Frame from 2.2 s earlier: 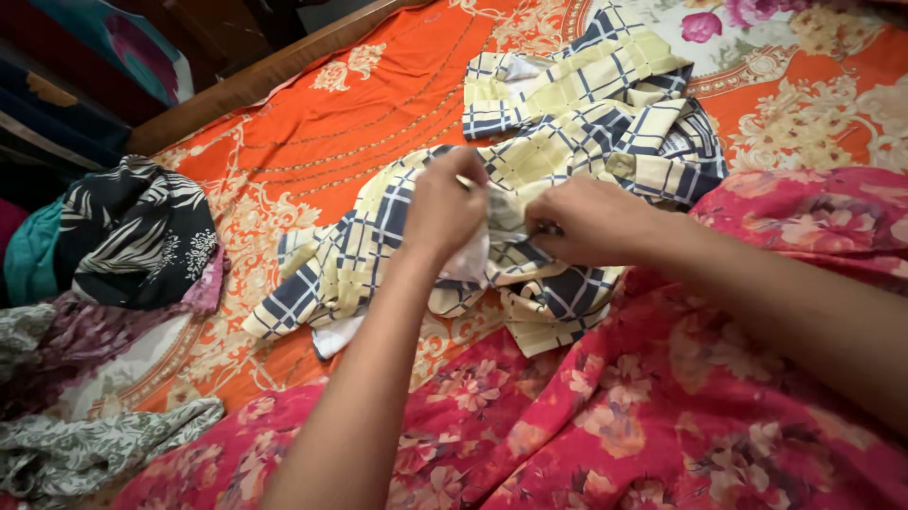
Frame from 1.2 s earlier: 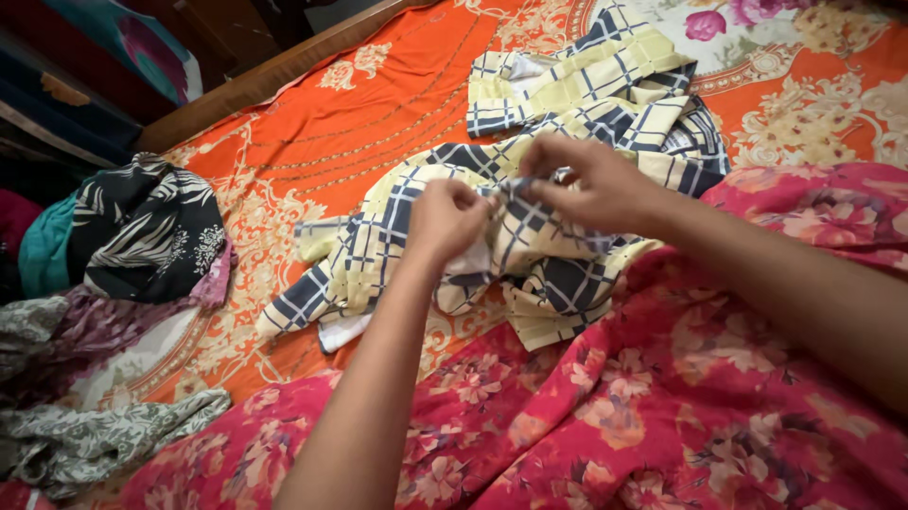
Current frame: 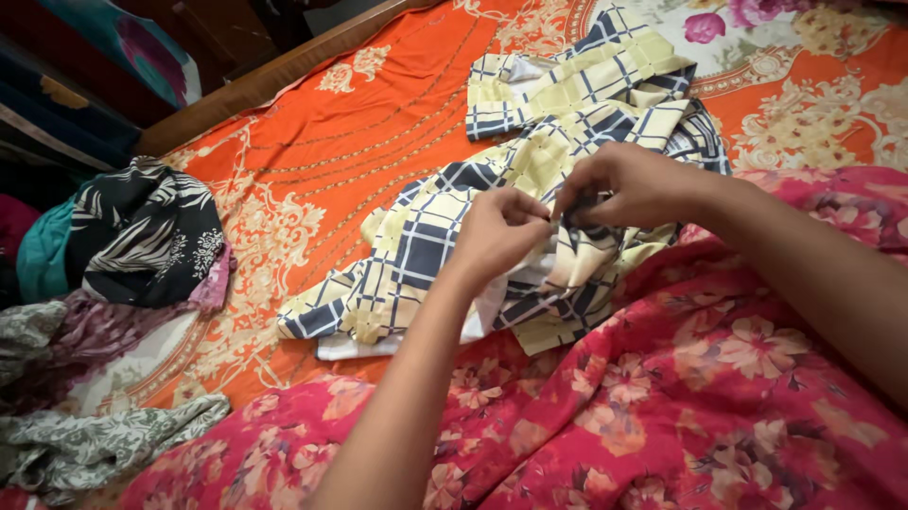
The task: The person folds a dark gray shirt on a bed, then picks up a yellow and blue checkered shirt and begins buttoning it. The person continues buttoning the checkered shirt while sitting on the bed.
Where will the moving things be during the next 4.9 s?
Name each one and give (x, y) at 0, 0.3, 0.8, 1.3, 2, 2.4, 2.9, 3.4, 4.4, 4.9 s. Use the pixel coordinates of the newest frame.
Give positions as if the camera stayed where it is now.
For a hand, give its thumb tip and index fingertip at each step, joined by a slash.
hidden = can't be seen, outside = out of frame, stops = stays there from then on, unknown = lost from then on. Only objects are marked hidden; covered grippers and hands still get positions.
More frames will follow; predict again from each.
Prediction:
left hand: (545, 228)/(541, 217) (532, 225)/(524, 225) (535, 219)/(537, 224) (532, 216)/(527, 210) (531, 211)/(527, 204) (534, 212)/(534, 208) (533, 207)/(537, 207) (533, 217)/(536, 213) (546, 226)/(544, 215) (545, 223)/(541, 222)
right hand: (580, 221)/(561, 212) (573, 207)/(556, 194) (564, 212)/(549, 200) (555, 218)/(550, 204) (558, 209)/(547, 196) (554, 215)/(547, 202) stops

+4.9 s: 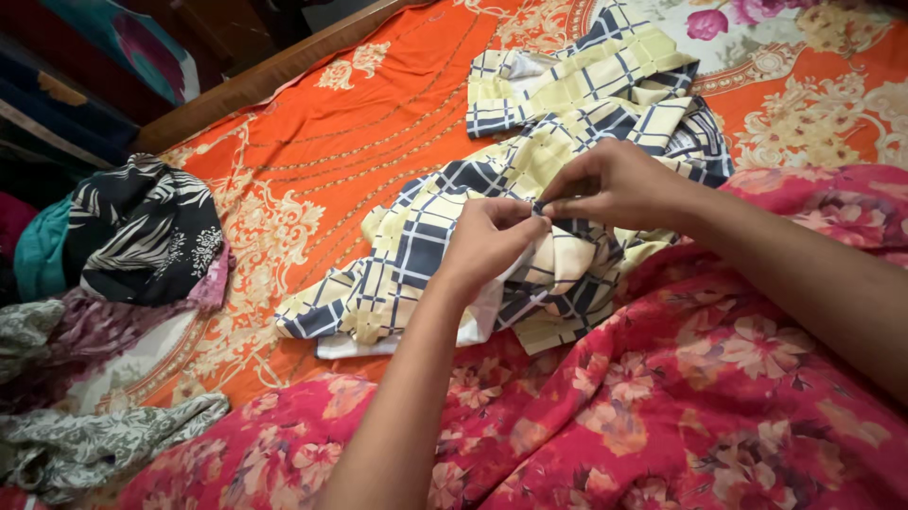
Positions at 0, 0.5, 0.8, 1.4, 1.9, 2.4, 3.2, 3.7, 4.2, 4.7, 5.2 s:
yellow and blue checkered shirt: (531, 176) (529, 172) (529, 171) (532, 161) (534, 157) (534, 161) (528, 170) (533, 178) stops
left hand: (543, 223)/(539, 222) (530, 204)/(533, 210) (526, 187)/(533, 205) (524, 180)/(520, 190) (535, 173)/(527, 183) (548, 186)/(539, 184) (535, 209)/(528, 196) (520, 220)/(511, 225) (498, 197)/(489, 224) (495, 260)/(483, 264) (510, 261)/(503, 250)
right hand: (554, 215)/(548, 203) (548, 202)/(553, 200) (548, 195)/(547, 193) (552, 182)/(544, 182) (561, 165)/(548, 175) (565, 162)/(554, 174) (557, 186)/(542, 178) (573, 161)/(556, 164) (556, 190)/(542, 191) (574, 170)/(563, 166) (521, 265)/(509, 237)

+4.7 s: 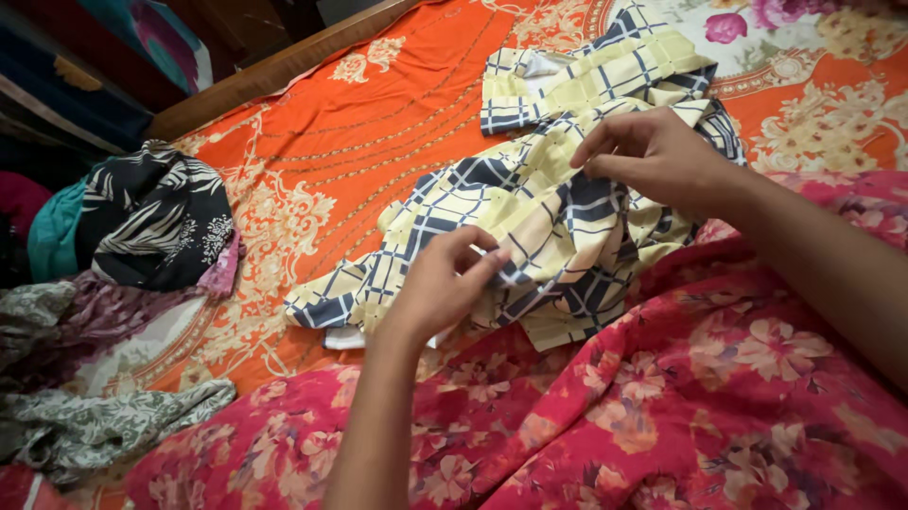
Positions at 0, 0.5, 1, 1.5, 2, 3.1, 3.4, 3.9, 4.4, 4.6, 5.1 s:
left hand: (506, 256)/(494, 261) (522, 257)/(514, 247) (436, 351)/(388, 326) (369, 288)/(367, 274) (461, 282)/(459, 266) (465, 211)/(461, 196) (501, 220)/(498, 206) (507, 228)/(510, 220) (508, 232)/(514, 224) (508, 231)/(515, 223) (537, 247)/(525, 234)
right hand: (588, 170)/(577, 166) (532, 262)/(520, 234) (560, 264)/(550, 254) (556, 276)/(552, 266) (552, 280)/(541, 270) (548, 241)/(537, 233) (537, 234)/(529, 224) (538, 229)/(530, 216) (538, 232)/(532, 221) stops

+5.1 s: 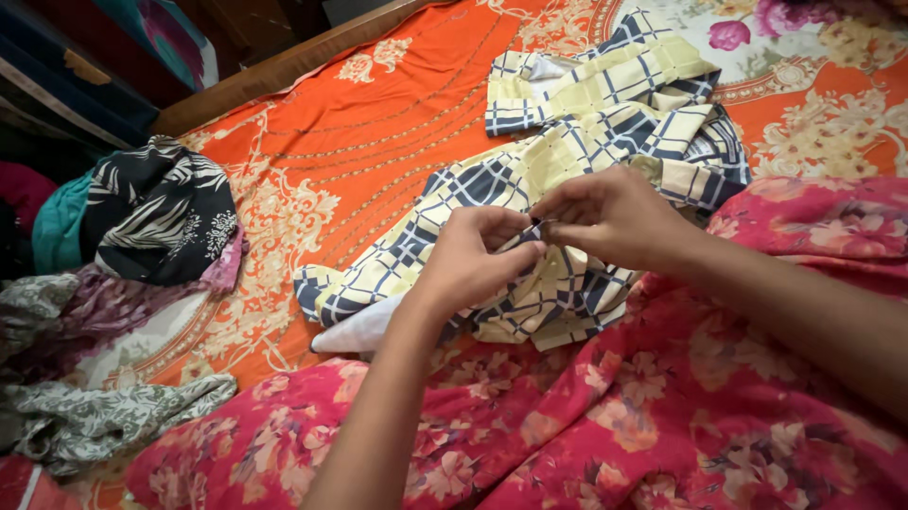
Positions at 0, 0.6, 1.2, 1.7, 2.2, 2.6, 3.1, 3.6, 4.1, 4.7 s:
left hand: (543, 246)/(531, 234) (529, 226)/(531, 223) (533, 231)/(533, 230) (544, 244)/(539, 244) (550, 230)/(536, 243) (545, 238)/(538, 253) (536, 239)/(538, 250) (538, 243)/(546, 251) (525, 253)/(529, 259) (533, 229)/(527, 249)
right hand: (551, 233)/(535, 217) (550, 233)/(545, 225) (561, 230)/(552, 223) (563, 231)/(563, 245) (559, 214)/(553, 232) (555, 231)/(559, 243) (549, 235)/(554, 242) (551, 235)/(556, 243) (548, 251)/(546, 255) (546, 225)/(547, 237)

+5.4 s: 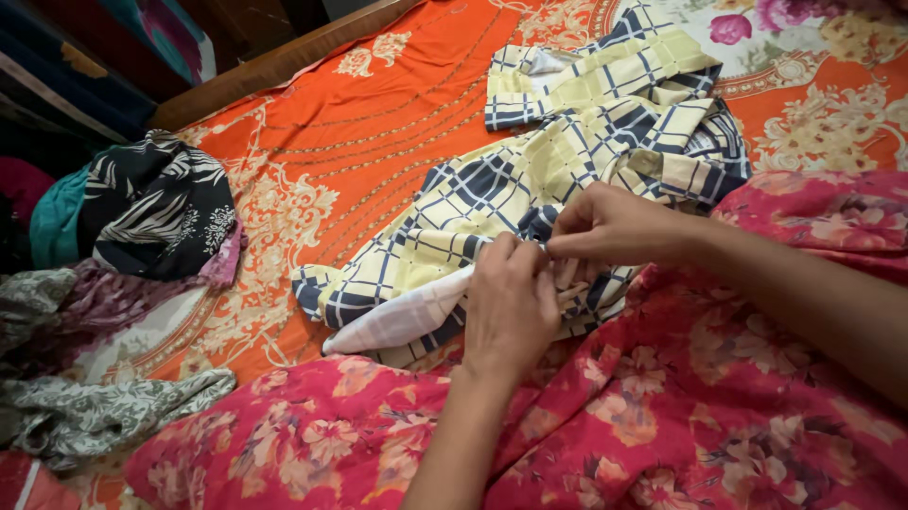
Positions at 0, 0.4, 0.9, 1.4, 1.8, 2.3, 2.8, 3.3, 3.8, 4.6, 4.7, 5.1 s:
left hand: (545, 270)/(539, 265) (524, 236)/(530, 245) (527, 239)/(534, 246) (531, 240)/(534, 247) (510, 271)/(508, 248) (524, 280)/(516, 257) (480, 280)/(473, 283) (427, 296)/(412, 308) (488, 315)/(471, 324) (422, 269)/(409, 229) (453, 275)/(434, 212) (363, 167)/(365, 185)
right hand: (553, 248)/(559, 267) (543, 219)/(537, 239) (548, 223)/(544, 242) (550, 229)/(545, 239) (560, 247)/(544, 252) (547, 274)/(537, 258) (554, 243)/(540, 229) (566, 231)/(560, 214) (525, 299)/(518, 265) (553, 253)/(534, 224) (537, 291)/(524, 259) (536, 265)/(530, 253)

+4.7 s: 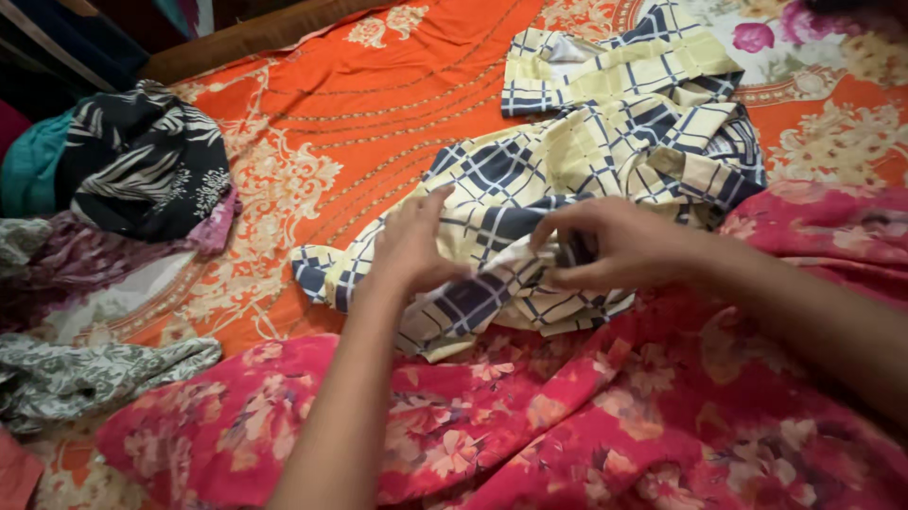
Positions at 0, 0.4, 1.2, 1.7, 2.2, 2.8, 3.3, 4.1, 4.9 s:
yellow and blue checkered shirt: (560, 173) (551, 168) (549, 161) (550, 159) (529, 167) (534, 171) (541, 173) (559, 147) (570, 146)
left hand: (461, 261)/(446, 195) (379, 142)/(379, 160) (467, 222)/(457, 169) (490, 233)/(470, 212) (334, 188)/(323, 180) (459, 221)/(455, 218) (485, 276)/(485, 264) (547, 170)/(557, 163) (561, 201)/(560, 188)
right hand: (550, 282)/(537, 249) (549, 256)/(543, 244) (587, 202)/(587, 139) (584, 182)/(594, 174) (583, 187)/(580, 178) (577, 221)/(573, 211) (592, 224)/(580, 213) (573, 194)/(562, 178) (573, 202)/(570, 188)

